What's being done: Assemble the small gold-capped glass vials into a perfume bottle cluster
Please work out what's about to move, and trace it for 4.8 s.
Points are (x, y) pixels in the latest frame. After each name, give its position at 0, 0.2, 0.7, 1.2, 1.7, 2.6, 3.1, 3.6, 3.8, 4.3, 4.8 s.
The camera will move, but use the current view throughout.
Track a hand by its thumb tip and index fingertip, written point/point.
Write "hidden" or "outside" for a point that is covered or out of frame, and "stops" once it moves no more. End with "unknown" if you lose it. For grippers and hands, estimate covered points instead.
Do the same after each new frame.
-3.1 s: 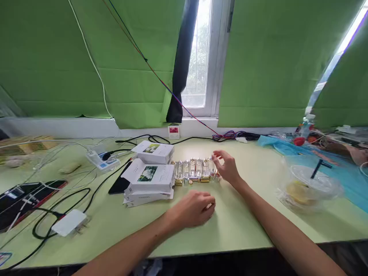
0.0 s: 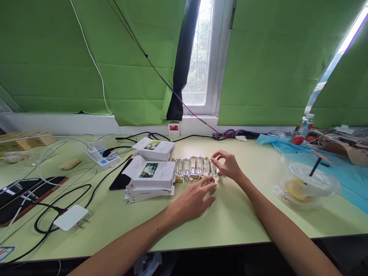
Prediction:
small silver spray cap: (211, 179) (212, 183) (212, 188) (212, 193) (211, 193) (207, 190) (202, 180) (201, 178) (199, 177) (203, 181) (204, 184)
left hand: (214, 198)/(219, 188) (214, 197)/(218, 192) (212, 194)/(216, 194) (214, 195)/(213, 196) (214, 196)/(212, 198) (213, 193)/(209, 194) (208, 181)/(205, 182) (207, 181)/(203, 180) (206, 179)/(201, 177) (204, 185)/(204, 184) (204, 187)/(204, 187)
right hand: (212, 159)/(212, 160) (211, 158)/(212, 160) (212, 156)/(213, 159) (213, 154)/(212, 155) (215, 153)/(213, 151) (217, 154)/(215, 151) (213, 156)/(213, 153) (215, 153)/(215, 151) (212, 156)/(212, 161) (219, 152)/(222, 162) (229, 169)/(228, 170)

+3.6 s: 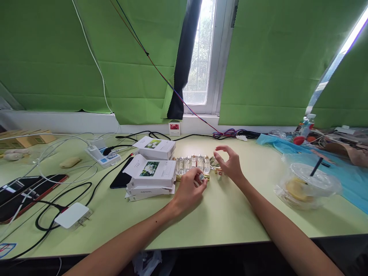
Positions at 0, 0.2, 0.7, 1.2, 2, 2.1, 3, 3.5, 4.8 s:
small silver spray cap: (201, 177) (199, 176) (203, 180) (204, 183) (204, 186) (204, 187) (204, 187) stops
left hand: (208, 180)/(204, 179) (206, 179)/(201, 176) (204, 184)/(204, 183) (204, 186)/(204, 186) (206, 187)/(204, 189) (206, 187)/(204, 189) (208, 188)/(206, 190) stops
right hand: (215, 152)/(216, 150) (213, 155)/(212, 160) (220, 151)/(223, 162) (229, 169)/(228, 170) (229, 174)/(227, 174) (229, 170)/(227, 170) (223, 147)/(221, 148) (219, 150)/(217, 150) (216, 153)/(217, 155)

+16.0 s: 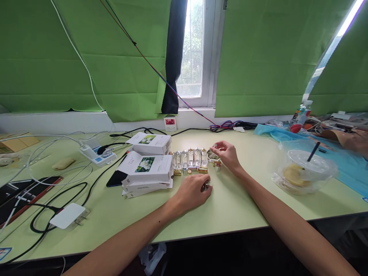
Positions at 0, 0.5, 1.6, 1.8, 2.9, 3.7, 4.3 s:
small silver spray cap: (206, 186) (206, 186) (206, 186) (205, 180) (196, 165) stops
left hand: (210, 187)/(208, 189) (210, 186)/(208, 189) (209, 186)/(207, 188) (208, 183)/(207, 182) (201, 170)/(198, 167) stops
right hand: (210, 147)/(213, 147) (210, 147)/(213, 147) (210, 147)/(214, 143) (218, 142)/(221, 138) (193, 169)/(198, 166) stops

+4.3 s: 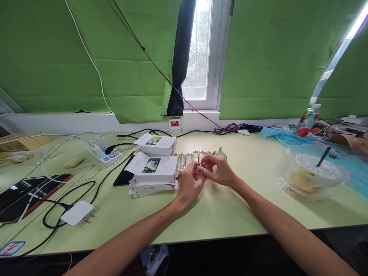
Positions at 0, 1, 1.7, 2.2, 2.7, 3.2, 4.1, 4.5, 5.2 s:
small silver spray cap: (199, 167) (200, 167) (201, 167) (203, 167) (219, 145) (223, 142) stops
left hand: (206, 171)/(205, 168) (206, 171)/(205, 169) (206, 171)/(205, 169) (208, 171)/(202, 163) (210, 174)/(207, 170) (211, 176)/(209, 175) (211, 179)/(211, 177) stops
right hand: (200, 169)/(202, 167) (202, 170)/(203, 168) (204, 169)/(204, 168) (208, 161)/(209, 161) (224, 143)/(224, 143) (228, 142)/(227, 138) stops

